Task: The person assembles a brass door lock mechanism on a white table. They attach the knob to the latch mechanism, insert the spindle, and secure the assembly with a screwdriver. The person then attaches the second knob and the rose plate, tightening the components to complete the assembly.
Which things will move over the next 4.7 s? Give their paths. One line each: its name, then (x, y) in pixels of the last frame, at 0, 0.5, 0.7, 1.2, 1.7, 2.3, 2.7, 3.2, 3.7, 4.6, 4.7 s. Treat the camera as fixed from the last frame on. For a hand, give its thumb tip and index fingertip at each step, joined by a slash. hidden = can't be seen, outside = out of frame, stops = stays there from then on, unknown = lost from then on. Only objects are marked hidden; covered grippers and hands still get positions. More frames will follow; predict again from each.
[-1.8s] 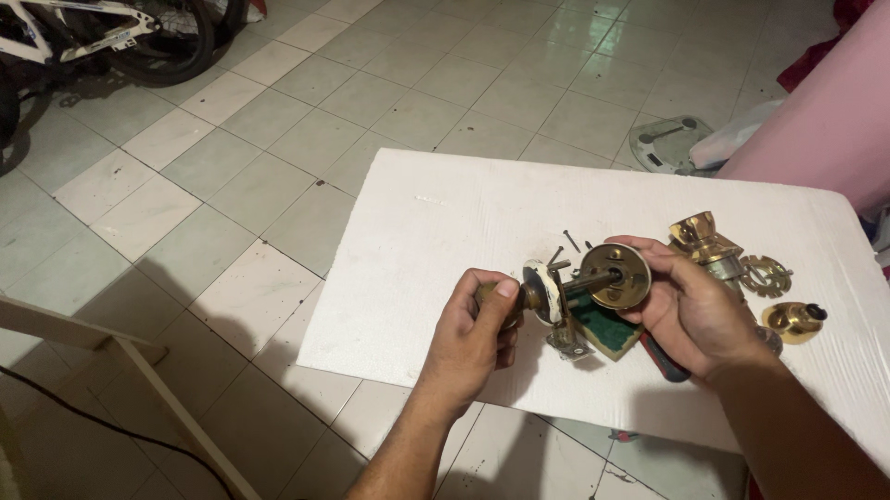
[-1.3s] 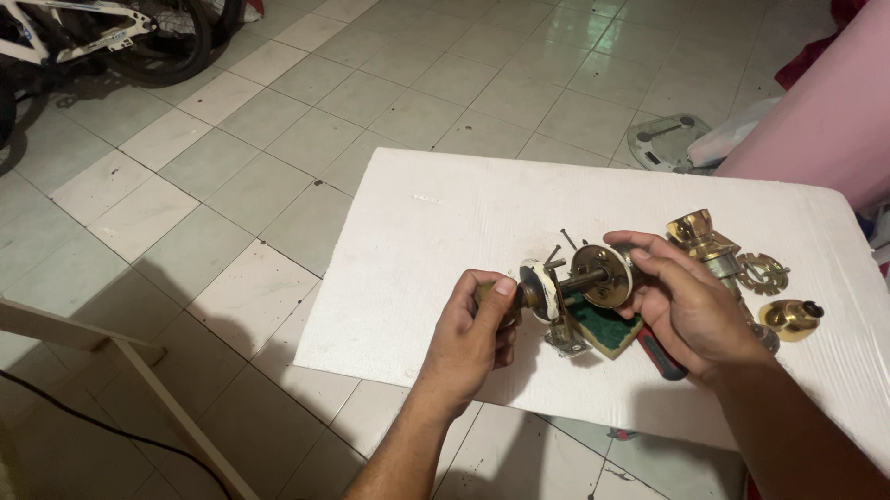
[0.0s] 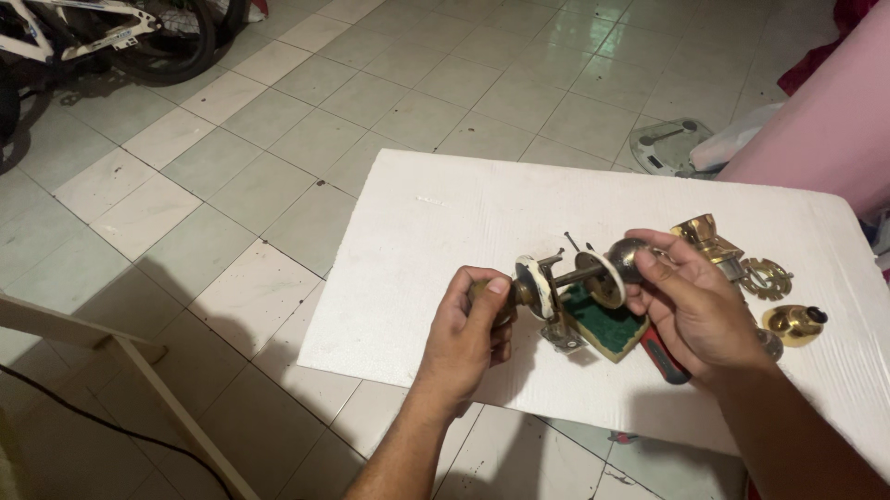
brass knob with round rose plate: (616, 271) (628, 264) (629, 263) (623, 258) (620, 264) (615, 269) (613, 273) (611, 283) (604, 275) (608, 293) (606, 292)
left hand: (502, 282)/(508, 293) (496, 279)/(502, 291) (493, 277)/(502, 291) (504, 282)/(515, 294) (506, 281)/(514, 292) (515, 290)/(519, 295) (504, 289)/(511, 298) (493, 293)/(503, 299) (489, 287)/(494, 298) (515, 303)/(512, 304) (513, 300)/(510, 301)
right hand: (648, 254)/(627, 239) (667, 246)/(649, 240) (674, 242)/(644, 237) (665, 255)/(645, 236) (662, 251)/(642, 240) (662, 253)/(636, 245) (658, 263)/(640, 255) (655, 275)/(640, 262) (635, 283)/(618, 251) (638, 300)/(610, 268) (638, 302)/(611, 270)

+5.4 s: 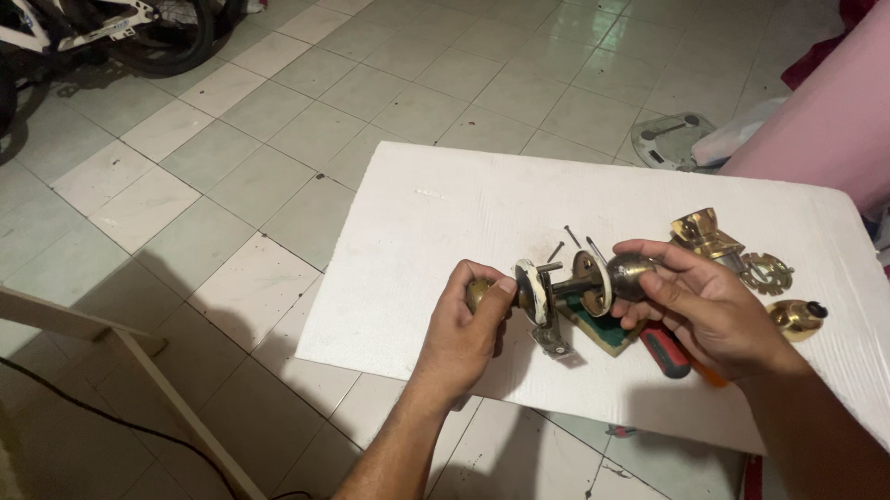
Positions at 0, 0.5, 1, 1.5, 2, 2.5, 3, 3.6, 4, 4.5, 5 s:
brass knob with round rose plate: (612, 279) (607, 281) (629, 262) (617, 276) (600, 282) (600, 276) (597, 281) (600, 279) stops
left hand: (510, 284)/(508, 293) (509, 282)/(504, 291) (495, 274)/(492, 283) (506, 279)/(502, 285) (519, 286)/(509, 292) (504, 273)/(499, 287) (499, 278)/(499, 294) (504, 282)/(499, 292) (508, 284)/(502, 290) (499, 284)/(496, 289) (486, 287)/(492, 292)
right hand: (650, 273)/(617, 255) (643, 283)/(615, 257) (673, 254)/(638, 241) (655, 258)/(611, 255) (640, 267)/(602, 260) (633, 272)/(601, 252) (625, 274)/(598, 258) (629, 271)/(604, 250) (629, 271)/(602, 252) (631, 267)/(601, 256) (619, 292)/(608, 250)

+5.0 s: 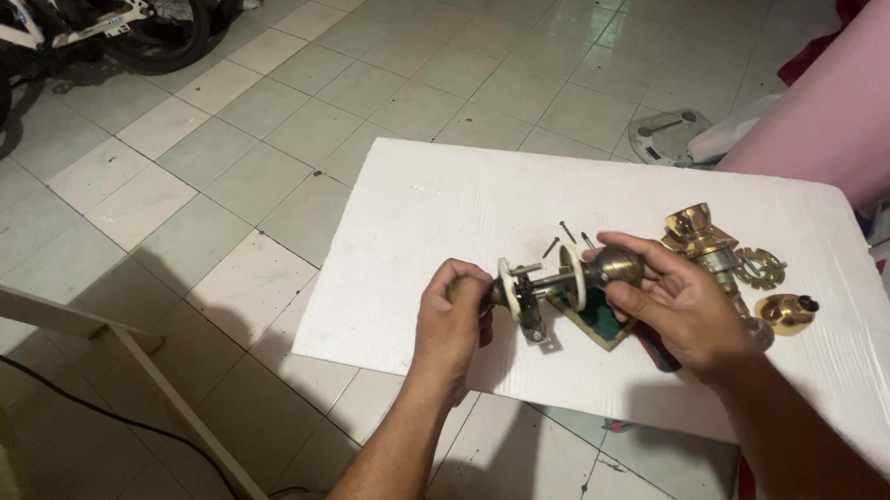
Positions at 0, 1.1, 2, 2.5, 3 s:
brass knob with spindle and latch: (506, 290) (497, 283) (506, 284) (525, 294) (523, 293)
brass knob with round rose plate: (599, 271) (627, 258) (636, 275) (607, 274) (601, 272)
left hand: (482, 283)/(488, 289) (469, 271)/(475, 279) (479, 273)/(484, 281) (506, 273)/(502, 292) (499, 270)/(501, 293)
right hand: (615, 288)/(605, 246) (670, 252)/(632, 241) (658, 246)/(603, 254) (638, 257)/(605, 245) (632, 259)/(601, 243)

